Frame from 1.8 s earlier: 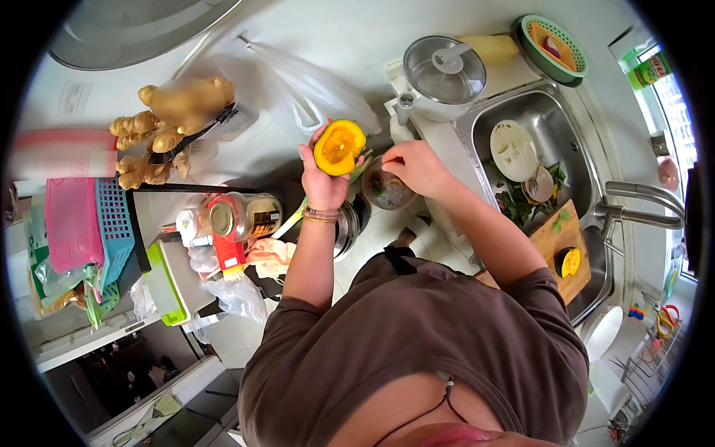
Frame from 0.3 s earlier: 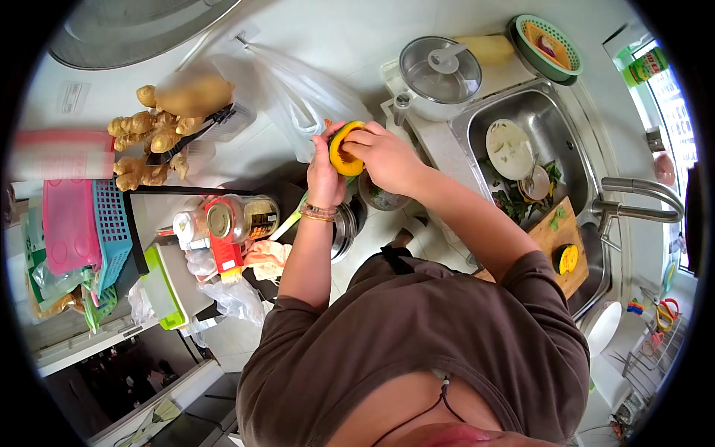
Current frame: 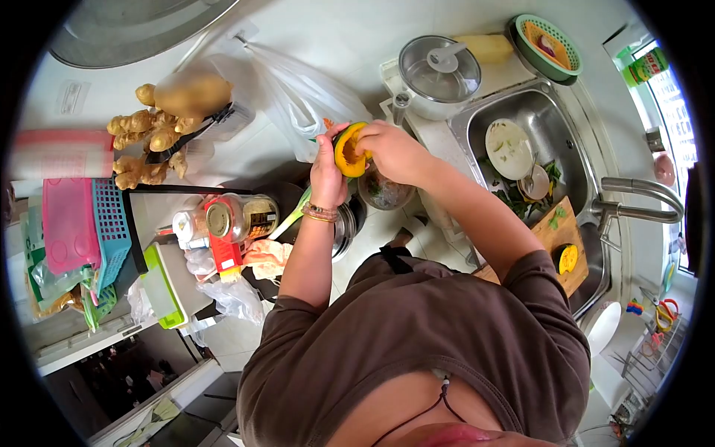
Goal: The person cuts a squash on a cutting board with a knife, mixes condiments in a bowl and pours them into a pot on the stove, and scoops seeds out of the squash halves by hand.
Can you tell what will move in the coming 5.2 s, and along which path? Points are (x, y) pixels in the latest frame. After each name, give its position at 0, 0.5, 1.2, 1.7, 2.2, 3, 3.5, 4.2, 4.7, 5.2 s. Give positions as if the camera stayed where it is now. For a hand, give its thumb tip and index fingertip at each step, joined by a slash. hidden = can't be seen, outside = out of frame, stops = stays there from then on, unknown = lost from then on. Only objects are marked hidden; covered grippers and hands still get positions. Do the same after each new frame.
larger squash half: (351, 150) (353, 147) (340, 149) (472, 168) (512, 203) (500, 292) stops
smaller squash half: (566, 259) (566, 259) (566, 259) (566, 259) (566, 259) (566, 259) (570, 251) (560, 214) (556, 205) (554, 203)
left hand: (317, 134)/(348, 124) (322, 132)/(345, 123) (297, 133)/(342, 117) (467, 125)/(505, 149) (535, 162)/(543, 211) (531, 289)/(527, 286) (529, 273)/(530, 260) (561, 190)/(567, 195) (559, 183)/(563, 187) (556, 177)/(562, 188)
right hand: (371, 158)/(360, 152) (378, 155)/(368, 156) (431, 154)/(436, 170) (526, 186)/(534, 171) (538, 202)/(545, 197) (568, 237)/(583, 224) (556, 255)/(583, 242) (537, 232)/(565, 209) (534, 218)/(549, 210) (534, 217)/(544, 209)

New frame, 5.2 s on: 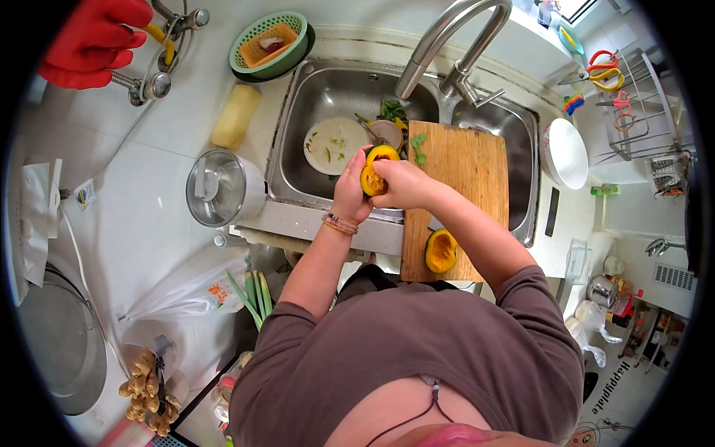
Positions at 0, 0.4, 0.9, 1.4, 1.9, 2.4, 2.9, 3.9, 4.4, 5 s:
smaller squash half: (379, 170) (377, 173) (370, 171) (369, 169) (365, 165) (359, 159) (244, 244) (234, 298) (234, 293) (230, 298)
clump of squash seeds and pulp: hidden (377, 184) (370, 176) (367, 175) (365, 169) (383, 154) (303, 258) hidden hidden hidden
left hand: (357, 151)/(375, 146) (354, 154)/(379, 155) (350, 153)/(365, 147) (357, 148)/(370, 149) (356, 144)/(369, 149) (340, 139)/(364, 139) (213, 241)/(241, 219) (211, 303)/(223, 278) (216, 299)/(226, 278) (216, 306)/(223, 284)
right hand: (376, 203)/(380, 181) (374, 205)/(378, 183) (372, 201)/(369, 167) (360, 204)/(366, 184) (349, 187)/(357, 182) (369, 166)/(374, 171) (312, 268)/(308, 259) (237, 316)/(226, 302) (261, 331)/(247, 306) (262, 338)/(242, 308)

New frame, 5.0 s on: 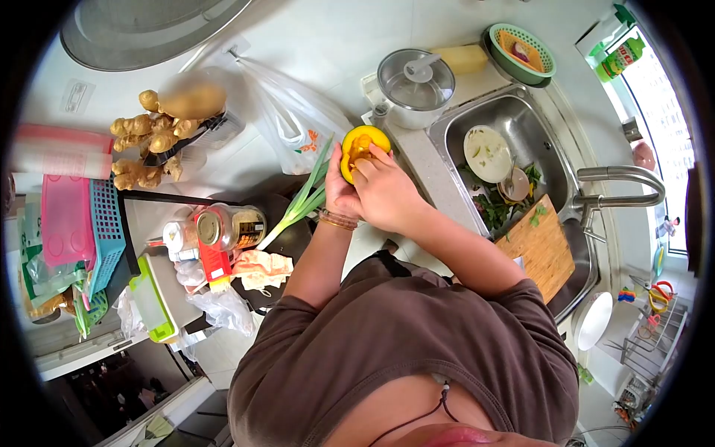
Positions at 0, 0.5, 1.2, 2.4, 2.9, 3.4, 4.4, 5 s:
smaller squash half: (363, 151) (358, 153) (352, 151) (331, 141) (333, 152) (328, 144) (330, 151) (342, 130)
left hand: (336, 144)/(368, 136) (330, 147)/(359, 139) (324, 143)/(349, 136) (304, 126)/(323, 118) (314, 132)/(333, 134) (307, 124)/(322, 119) (301, 133)/(323, 120) (312, 114)/(334, 102)
right hand: (346, 208)/(356, 169) (343, 204)/(352, 166) (340, 194)/(341, 165) (367, 162)/(346, 156) (344, 169)/(333, 156) (362, 174)/(351, 171) (357, 172)/(352, 163) (424, 147)/(419, 141)

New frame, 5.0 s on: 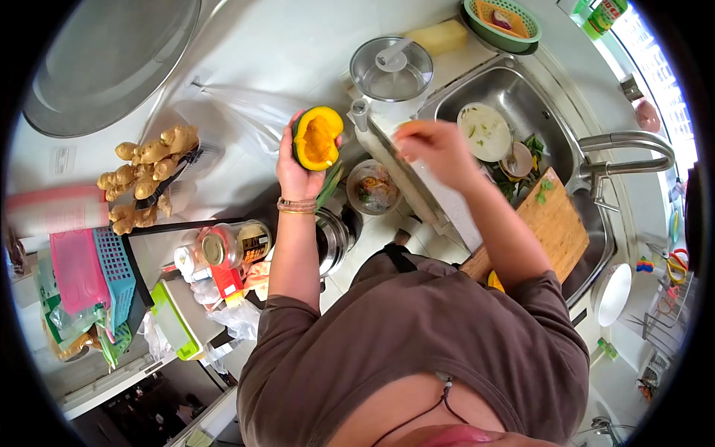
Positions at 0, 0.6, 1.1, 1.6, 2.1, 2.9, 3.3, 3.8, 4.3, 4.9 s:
smaller squash half: (317, 139) (470, 123) (501, 120) (504, 118) (531, 116) (498, 121) (500, 132) (515, 161) (553, 211) (551, 241)
steel cleaver: hidden (541, 263) (541, 263) (541, 263) (541, 263) (541, 263) (541, 263) (541, 263) (541, 281) (587, 289)
left hand: (283, 129)/(304, 111) (460, 108)/(472, 112) (494, 103)/(502, 111) (505, 108)/(501, 107) (530, 101)/(528, 101) (496, 106)/(500, 116) (498, 115)/(506, 129) (515, 150)/(518, 149) (553, 207)/(549, 201) (555, 235)/(548, 228)
right hand: (402, 143)/(396, 137) (489, 169)/(487, 148) (608, 220)/(610, 217) (548, 128)/(543, 131) (534, 131)/(532, 137) (518, 146)/(530, 141) (558, 133)/(550, 138) (606, 216)/(605, 215) (516, 313)/(535, 302) (555, 313)/(560, 309)

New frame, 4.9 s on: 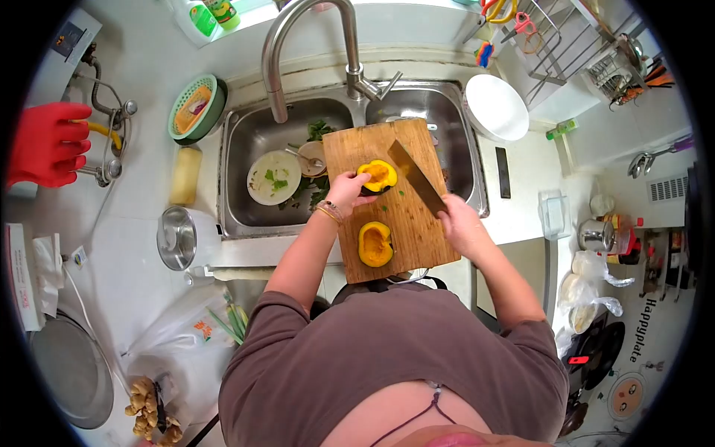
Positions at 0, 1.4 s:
steel cleaver: (416, 178) (368, 178)
left hand: (369, 174)/(366, 173) (354, 179)/(351, 181)
right hand: (442, 213)/(445, 203) (412, 209)/(408, 197)

